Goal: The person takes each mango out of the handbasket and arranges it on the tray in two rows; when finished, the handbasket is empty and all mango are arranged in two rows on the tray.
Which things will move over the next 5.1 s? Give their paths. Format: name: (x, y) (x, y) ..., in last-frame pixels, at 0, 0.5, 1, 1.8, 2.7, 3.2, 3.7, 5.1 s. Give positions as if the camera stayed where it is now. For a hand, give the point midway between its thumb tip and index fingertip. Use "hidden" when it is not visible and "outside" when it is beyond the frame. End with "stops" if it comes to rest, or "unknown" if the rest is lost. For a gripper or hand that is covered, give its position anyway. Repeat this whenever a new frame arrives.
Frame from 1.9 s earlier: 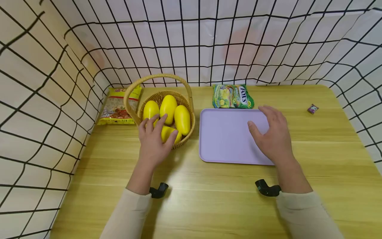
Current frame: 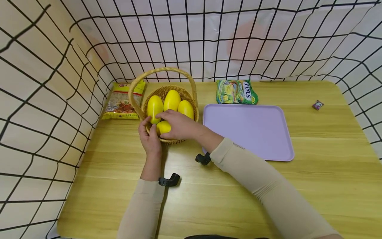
yellow mango: (169, 128) (169, 129) (169, 129) (174, 118) (233, 114) (227, 107) (214, 110) (212, 113)
right hand: (161, 127) (163, 129) (164, 129) (173, 116) (234, 109) (233, 95) (220, 97) (218, 102)

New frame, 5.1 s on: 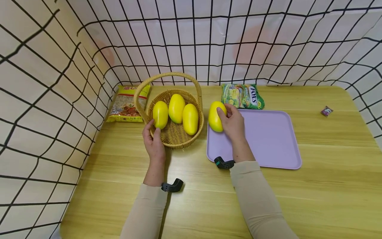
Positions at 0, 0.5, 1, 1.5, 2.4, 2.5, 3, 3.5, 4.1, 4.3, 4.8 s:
yellow mango: (190, 119) (190, 119) (190, 119) (190, 119) (190, 119) (190, 119) (190, 119) (186, 121) (175, 131) stops
right hand: (223, 106) (222, 107) (223, 106) (226, 101) (224, 110) (224, 110) (208, 111) (182, 121) (173, 128) (172, 132) (173, 134)

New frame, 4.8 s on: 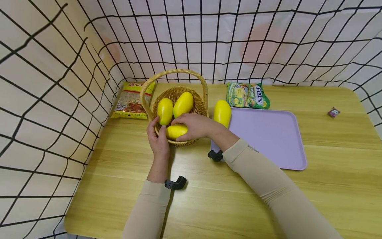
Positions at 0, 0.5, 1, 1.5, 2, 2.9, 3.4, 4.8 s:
yellow mango: (179, 132) (179, 132) (179, 132) (183, 120) (227, 125) (279, 104) (269, 117) (275, 121)
right hand: (177, 132) (177, 132) (177, 132) (183, 120) (231, 116) (287, 89) (272, 104) (279, 107)

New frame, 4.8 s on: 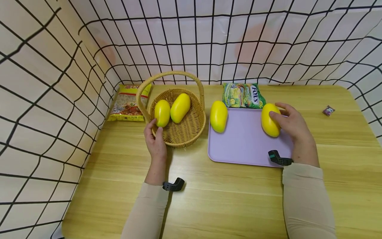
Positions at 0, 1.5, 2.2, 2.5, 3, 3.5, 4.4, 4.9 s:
right hand: (275, 106) (189, 119) (180, 99) (179, 97) (181, 97) (180, 99) (180, 98) (173, 102)

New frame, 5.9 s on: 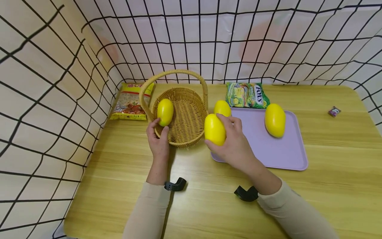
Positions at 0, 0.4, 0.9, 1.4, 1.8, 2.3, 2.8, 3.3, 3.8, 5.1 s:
yellow mango: (215, 131) (220, 141) (218, 146) stops
right hand: (213, 128) (218, 134) (216, 138) (216, 138) (216, 138) (217, 137) (217, 137) (213, 137) (189, 142) (167, 98)

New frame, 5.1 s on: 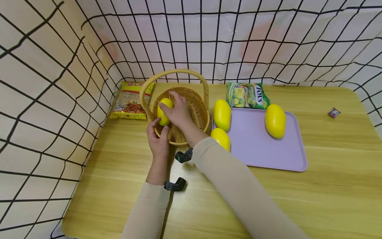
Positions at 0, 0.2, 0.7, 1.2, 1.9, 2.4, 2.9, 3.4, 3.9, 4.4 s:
yellow mango: (165, 112) (165, 111) (165, 111) (165, 111) (166, 111) (172, 105) (177, 111) (206, 127) (264, 143) (279, 146)
right hand: (167, 98) (167, 99) (168, 100) (168, 102) (169, 102) (175, 96) (179, 100) (199, 125) (258, 132) (277, 134)

